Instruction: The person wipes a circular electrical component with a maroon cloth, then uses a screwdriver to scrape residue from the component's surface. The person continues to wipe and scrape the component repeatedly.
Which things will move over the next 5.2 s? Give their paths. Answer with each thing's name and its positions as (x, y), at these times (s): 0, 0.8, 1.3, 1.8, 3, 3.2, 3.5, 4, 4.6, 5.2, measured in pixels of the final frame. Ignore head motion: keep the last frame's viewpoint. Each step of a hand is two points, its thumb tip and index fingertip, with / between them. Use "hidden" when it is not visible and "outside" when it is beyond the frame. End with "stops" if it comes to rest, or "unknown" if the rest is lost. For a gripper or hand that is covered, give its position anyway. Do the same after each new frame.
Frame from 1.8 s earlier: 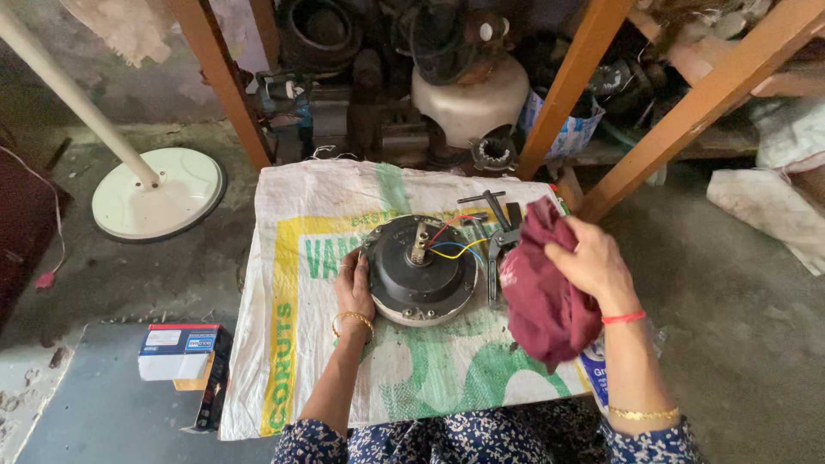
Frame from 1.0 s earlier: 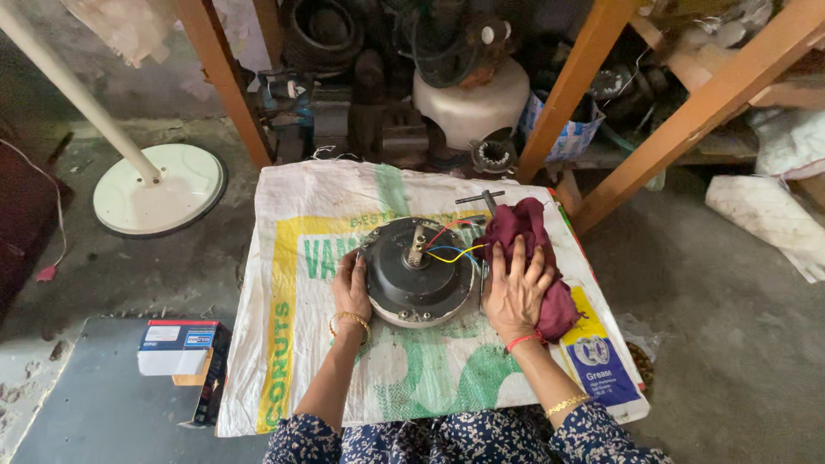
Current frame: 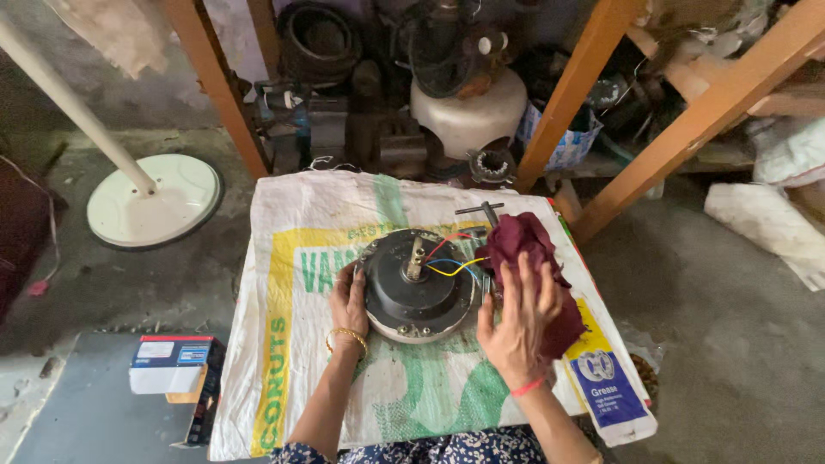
round black and pale pink fan motor with wires: (415, 285) (425, 291) (451, 302) (442, 277) (414, 258) (416, 258) (405, 261) (422, 245) (408, 256) (420, 260)
maroon cloth: (534, 277) (534, 277) (534, 277) (534, 277) (532, 288) (532, 282) (441, 278) (415, 313) (443, 283) (394, 351)
left hand: (359, 274)/(359, 262) (371, 265)/(376, 249) (391, 295)/(397, 283) (389, 279)/(412, 290) (442, 213)/(434, 189) (445, 206)/(434, 191) (431, 192)/(431, 192) (424, 192)/(423, 192) (429, 210)/(422, 190) (439, 205)/(426, 187)
right hand: (492, 302)/(508, 269) (460, 315)/(464, 303) (493, 304)/(498, 291) (466, 251)/(488, 228) (508, 263)/(522, 235) (540, 243)/(551, 215) (454, 216)/(456, 185) (407, 296)/(423, 262) (445, 214)/(440, 214) (437, 297)/(424, 293)

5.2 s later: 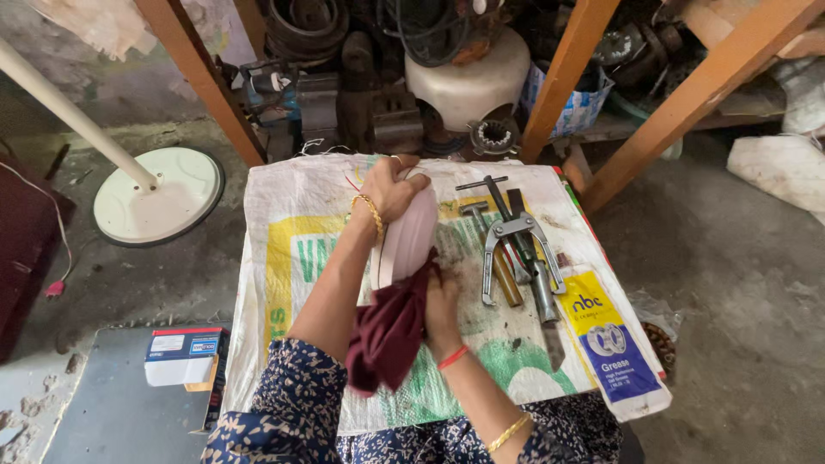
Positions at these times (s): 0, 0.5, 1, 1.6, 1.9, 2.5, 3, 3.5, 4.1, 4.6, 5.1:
round black and pale pink fan motor with wires: (407, 236) (397, 233) (401, 235) (388, 238) (382, 234) (412, 244) (415, 237) (410, 245) (408, 244) (421, 243) (391, 237)
maroon cloth: (389, 329) (403, 289) (417, 310) (416, 284) (404, 317) (471, 247) (459, 256) (430, 211) (441, 215) (473, 272) (435, 254)
left hand: (424, 178)/(412, 160) (418, 175)/(410, 158) (409, 184)/(401, 163) (394, 185)/(389, 163) (376, 189)/(374, 166) (417, 242)/(395, 212) (427, 245)/(393, 205) (416, 230)/(405, 232) (425, 236)/(416, 232) (431, 258)/(399, 224) (396, 244)/(378, 214)
right hand: (431, 272)/(418, 269) (414, 218)/(421, 201) (440, 236)/(440, 227) (433, 203)/(432, 197) (429, 244)/(431, 238) (468, 179)/(486, 151) (450, 183)/(447, 180) (413, 221)/(412, 200) (427, 226)/(426, 204) (463, 201)/(459, 196) (419, 206)/(421, 191)

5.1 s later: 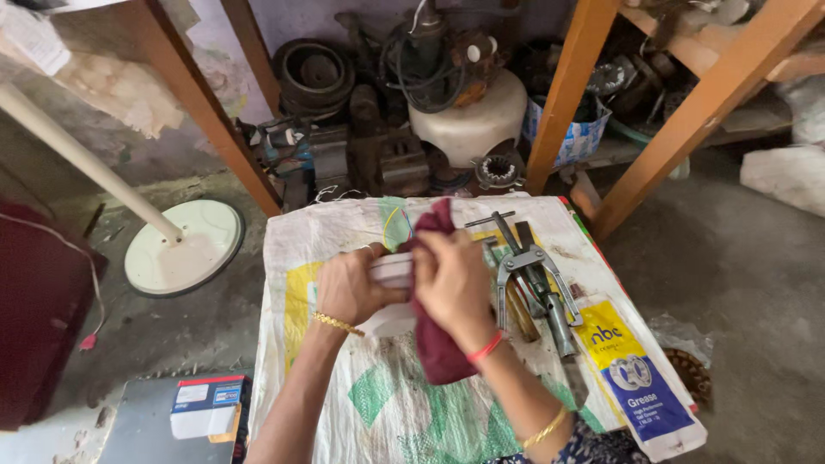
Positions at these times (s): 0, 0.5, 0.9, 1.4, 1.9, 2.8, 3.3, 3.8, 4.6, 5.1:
round black and pale pink fan motor with wires: (396, 284) (394, 290) (392, 289) (398, 296) (396, 311) (434, 301) (408, 303) (426, 300) (421, 299) (404, 300)
maroon cloth: (438, 303) (451, 324) (428, 310) (452, 350) (526, 323) (553, 314) (553, 314) (523, 293) (466, 314) (448, 285)
left hand: (402, 291)/(382, 261) (414, 300)/(374, 267) (409, 299)/(381, 269) (413, 305)/(370, 276) (406, 329)/(378, 284) (431, 312)/(406, 270) (414, 320)/(380, 264) (438, 312)/(411, 270) (432, 321)/(404, 267) (412, 290)/(396, 297)
right hand: (421, 253)/(422, 238) (448, 261)/(445, 251) (417, 264)/(417, 244) (454, 277)/(448, 273) (505, 301)/(508, 260) (479, 307)/(465, 276) (468, 290)/(468, 238) (541, 272)/(526, 236) (468, 247)/(463, 247) (383, 287)/(404, 277)

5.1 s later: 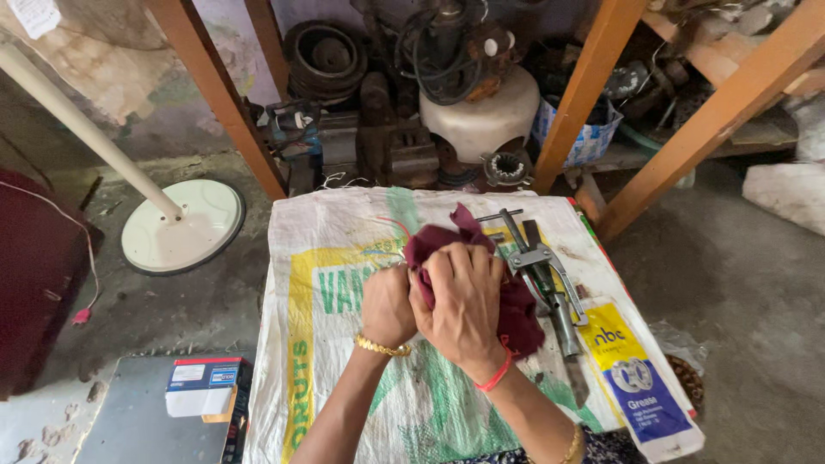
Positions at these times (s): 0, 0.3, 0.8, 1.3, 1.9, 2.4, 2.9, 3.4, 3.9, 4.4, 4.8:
round black and pale pink fan motor with wires: (419, 290) (429, 285) (430, 287) (437, 293) (425, 310) (434, 316) (419, 299) (407, 292) (432, 303) (449, 313) (450, 316)
maroon cloth: (474, 277) (464, 275) (481, 258) (474, 283) (478, 346) (467, 340) (510, 315) (446, 311) (465, 333) (476, 341) (477, 346)
left hand: (428, 280)/(411, 286) (448, 306)/(415, 253) (450, 306)/(427, 267) (456, 317)/(431, 268) (420, 340)/(397, 281) (464, 333)/(426, 286) (430, 297)/(410, 266) (422, 310)/(405, 265) (437, 328)/(407, 288) (459, 337)/(412, 305) (459, 341)/(415, 307)
right hand: (407, 276)/(429, 266) (455, 242)/(476, 248) (442, 254)/(460, 256) (456, 251)/(478, 254) (485, 276)/(479, 283) (485, 282)/(482, 279) (504, 242)/(510, 239) (443, 256)/(455, 259) (477, 270)/(471, 266) (485, 272)/(479, 271) (487, 270)/(478, 277)

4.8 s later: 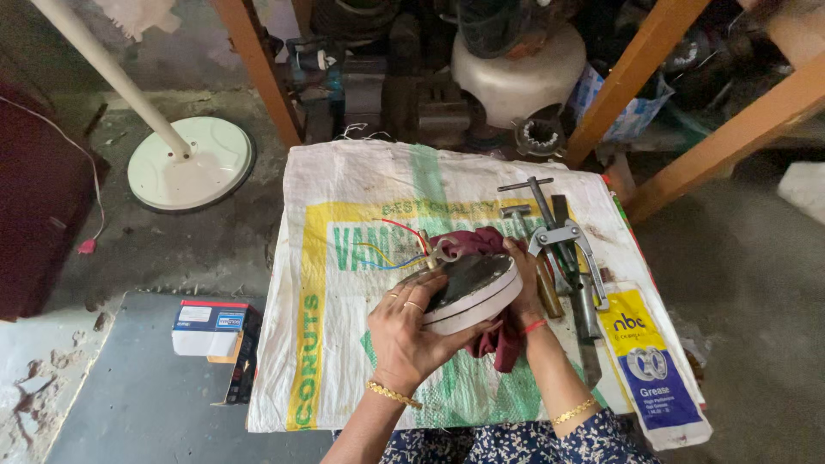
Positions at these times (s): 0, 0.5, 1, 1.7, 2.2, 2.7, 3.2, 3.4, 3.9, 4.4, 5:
round black and pale pink fan motor with wires: (470, 291) (422, 281) (413, 271) (408, 254) (406, 257) (430, 247) (450, 256) (450, 259) (455, 247) (457, 241) (458, 252)
maroon cloth: (490, 322) (491, 308) (531, 290) stops
left hand: (486, 322)/(442, 282) (405, 299)/(395, 251) (371, 234)/(384, 210) (393, 172)/(411, 171) (379, 179)/(397, 176) (378, 252)/(373, 228) (466, 289)/(416, 256) (471, 285)/(428, 252) (474, 271)/(440, 235) (472, 253)/(433, 238) (452, 238)/(448, 224)
right hand: (509, 246)/(499, 252) (503, 244)/(505, 254) (432, 324)/(461, 270) (393, 320)/(440, 254) (408, 323)/(438, 261) (471, 237)/(472, 201) (495, 183)/(481, 208) (480, 191)/(474, 219) (473, 192)/(475, 220) (479, 189)/(478, 219) (447, 201)/(442, 196)

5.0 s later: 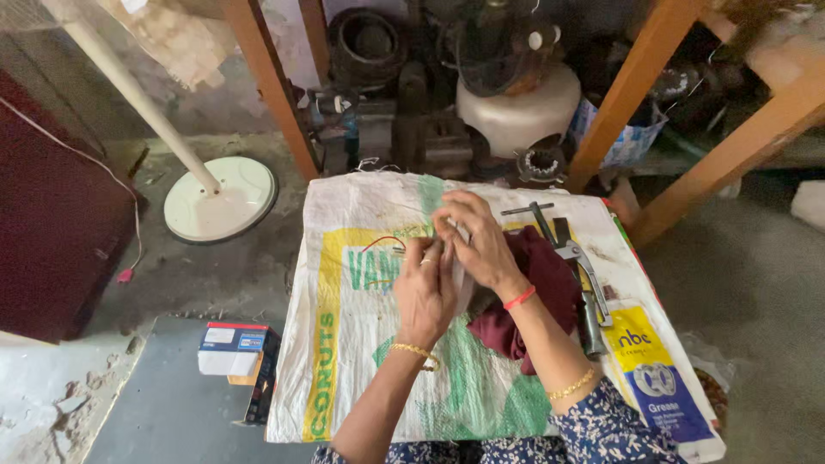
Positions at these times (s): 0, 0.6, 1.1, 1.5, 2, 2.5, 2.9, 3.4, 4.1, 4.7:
round black and pale pink fan motor with wires: (455, 264) (458, 266) (458, 258) (455, 249) (461, 248) (467, 241) (467, 241) (461, 251) (453, 263) (448, 263)
maroon cloth: (535, 303) (535, 303) (535, 303) (535, 303) (535, 303) (539, 296) (549, 292) (479, 241) (483, 260) (485, 245)
left hand: (448, 251)/(445, 238) (446, 229)/(445, 215) (440, 243)/(442, 224) (474, 271)/(441, 240) (485, 267)/(438, 225) (484, 254)/(443, 215) (476, 249)/(449, 193) (434, 241)/(440, 215) (476, 274)/(445, 220) (475, 287)/(441, 221)
right hand: (444, 217)/(441, 213) (437, 202)/(429, 202) (462, 199)/(443, 175) (466, 213)/(451, 180) (481, 229)/(465, 196) (524, 253)/(542, 224) (529, 292)/(547, 261) (426, 232)/(431, 196) (467, 194)/(470, 191) (435, 216)/(454, 201)

